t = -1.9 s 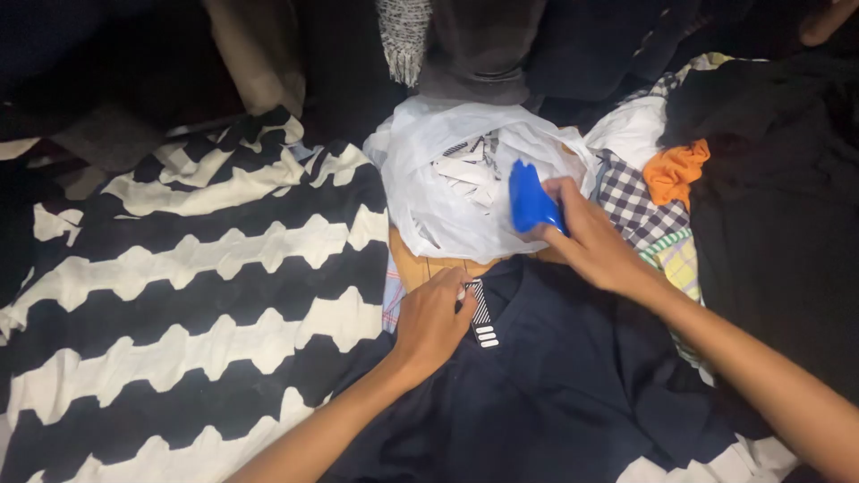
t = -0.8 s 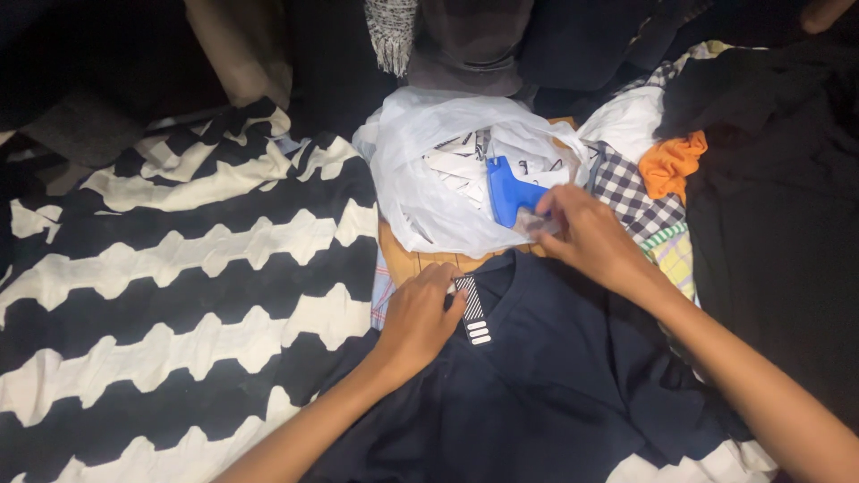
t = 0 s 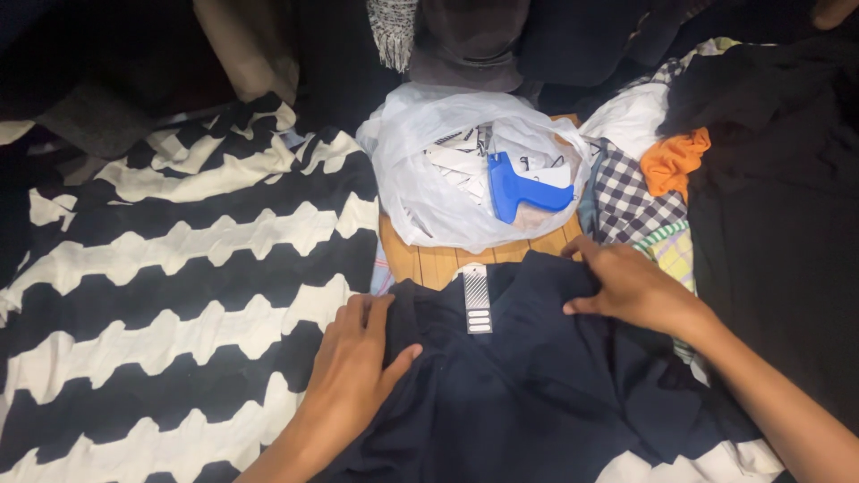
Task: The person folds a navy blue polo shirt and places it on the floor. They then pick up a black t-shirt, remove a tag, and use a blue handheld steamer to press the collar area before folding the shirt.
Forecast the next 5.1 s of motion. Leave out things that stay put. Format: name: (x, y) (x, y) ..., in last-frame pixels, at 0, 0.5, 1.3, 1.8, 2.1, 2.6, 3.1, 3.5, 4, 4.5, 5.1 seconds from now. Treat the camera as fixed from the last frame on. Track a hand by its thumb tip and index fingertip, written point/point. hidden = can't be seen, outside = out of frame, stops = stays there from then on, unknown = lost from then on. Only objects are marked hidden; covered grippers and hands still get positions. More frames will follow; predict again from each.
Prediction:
navy blue long-sleeved shirt: (510, 382) (526, 369) (502, 390) (506, 393) (507, 404) (471, 434) outside outside (169, 470) (131, 387) (184, 294)
left hand: (416, 343)/(388, 297) (425, 380)/(392, 299) (430, 372)/(414, 321) (433, 463)/(459, 369) (455, 432)/(455, 373) outside/(391, 382) outside outside/(89, 481) outside outside outside
right hand: (569, 310)/(567, 258) (629, 213)/(616, 189) (573, 375)/(578, 292) (583, 433)/(542, 330) (573, 413)/(546, 358) (557, 444)/(519, 305) outside/(268, 473) outside/(317, 393) (340, 361)/(353, 302) (318, 184)/(313, 166) (335, 75)/(339, 66)

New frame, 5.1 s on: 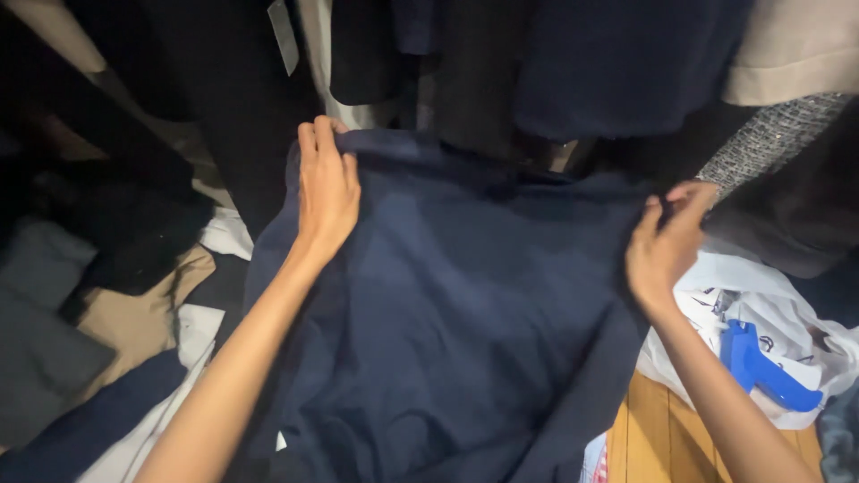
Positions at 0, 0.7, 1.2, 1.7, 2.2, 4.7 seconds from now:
navy blue long-sleeved shirt: (450, 315) (441, 314) (442, 351) (435, 387) (435, 400) (408, 436)
left hand: (341, 159)/(344, 137) (379, 160)/(361, 150) (369, 267)/(341, 220) (365, 464)/(332, 394) (319, 450)/(294, 416) outside/(149, 472)
right hand: (661, 202)/(675, 198) (603, 231)/(595, 180) (565, 275)/(556, 263) outside/(483, 475) outside/(572, 477) outside

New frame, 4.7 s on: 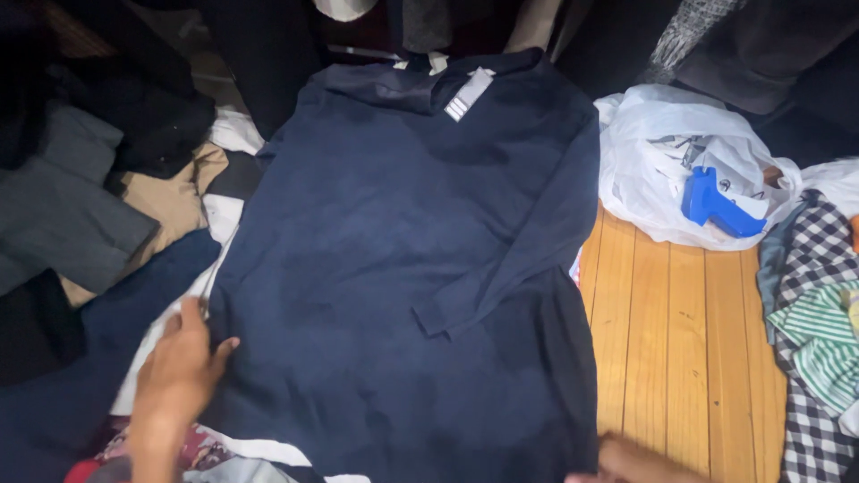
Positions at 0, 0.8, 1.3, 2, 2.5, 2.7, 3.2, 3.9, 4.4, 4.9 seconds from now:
navy blue long-sleeved shirt: (409, 275) (406, 244) (411, 218) (424, 198) (436, 191) (435, 196) (420, 207) stops
left hand: (234, 339)/(202, 306) (474, 304)/(481, 282) (445, 237)/(448, 221) (411, 109)/(407, 80) (404, 45)/(395, 28) (413, 78)/(385, 35) (439, 127)/(421, 105) (513, 241)/(494, 192) stops
right hand: (572, 469)/(558, 425) (574, 212)/(547, 195) (556, 178)/(532, 165) (542, 98)/(550, 71) (553, 69)/(550, 67) (533, 97)/(549, 62) (536, 114)/(532, 120) (525, 274)/(532, 222) (524, 370)/(531, 320) (512, 372)/(516, 334)

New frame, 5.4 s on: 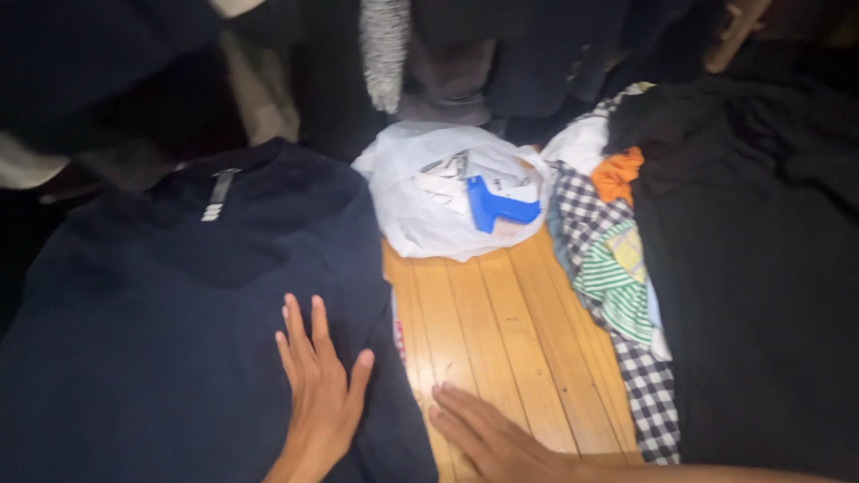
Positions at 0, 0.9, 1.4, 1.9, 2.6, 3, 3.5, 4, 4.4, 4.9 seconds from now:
black t-shirt with white Maison lettering: (758, 248) (845, 249) outside outside (825, 249) (847, 233) outside outside (846, 281) (791, 301)
left hand: (365, 350)/(316, 301) (552, 304)/(542, 268) (554, 310)/(556, 290) (553, 311)/(557, 299) (561, 313)/(566, 315) (563, 306)/(570, 303) (624, 230)/(619, 220) (607, 229)/(610, 219) (658, 307)/(647, 285) unknown
right hand: (454, 473)/(435, 413) (630, 230)/(657, 207) (693, 210)/(684, 219) (740, 235)/(726, 252) (686, 222)/(697, 207) (670, 230)/(667, 234) (640, 303)/(667, 322) (701, 228)/(723, 219) (737, 257)/(729, 171) (735, 242)/(743, 208)

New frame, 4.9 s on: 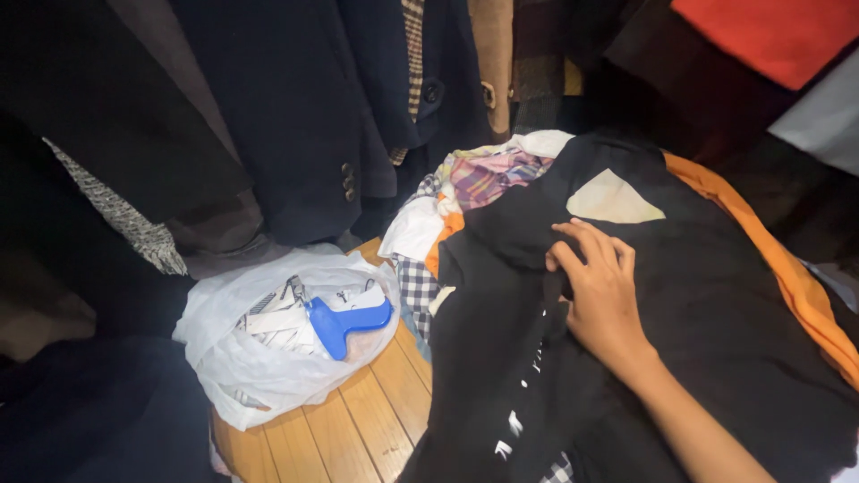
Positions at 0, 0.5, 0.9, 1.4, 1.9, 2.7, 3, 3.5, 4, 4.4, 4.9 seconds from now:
black t-shirt with white Maison lettering: (617, 356) (586, 368) (508, 435) (422, 480) outside outside outside outside outside outside outside
right hand: (566, 295)/(554, 268) (525, 334)/(518, 325) (471, 377)/(464, 366) (380, 414)/(363, 412) outside (402, 473)/(390, 444) (391, 465)/(389, 447) (384, 447)/(381, 444) (379, 443)/(393, 444) (375, 441)/(387, 442) (361, 454)/(372, 463)

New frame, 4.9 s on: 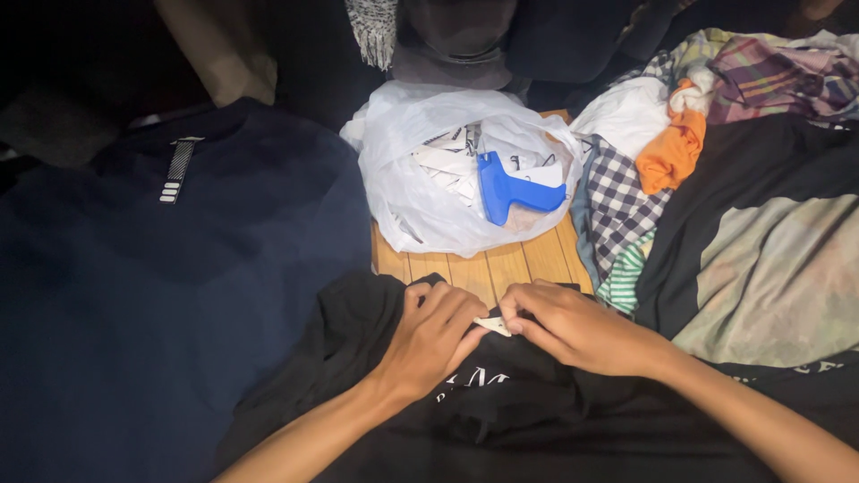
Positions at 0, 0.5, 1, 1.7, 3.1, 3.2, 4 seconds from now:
right hand: (513, 320)/(521, 332) (512, 321)/(518, 326) (488, 347)/(503, 319) (490, 323)/(491, 316) (490, 334)/(495, 318) (494, 328)/(500, 316) (493, 329)/(486, 306)

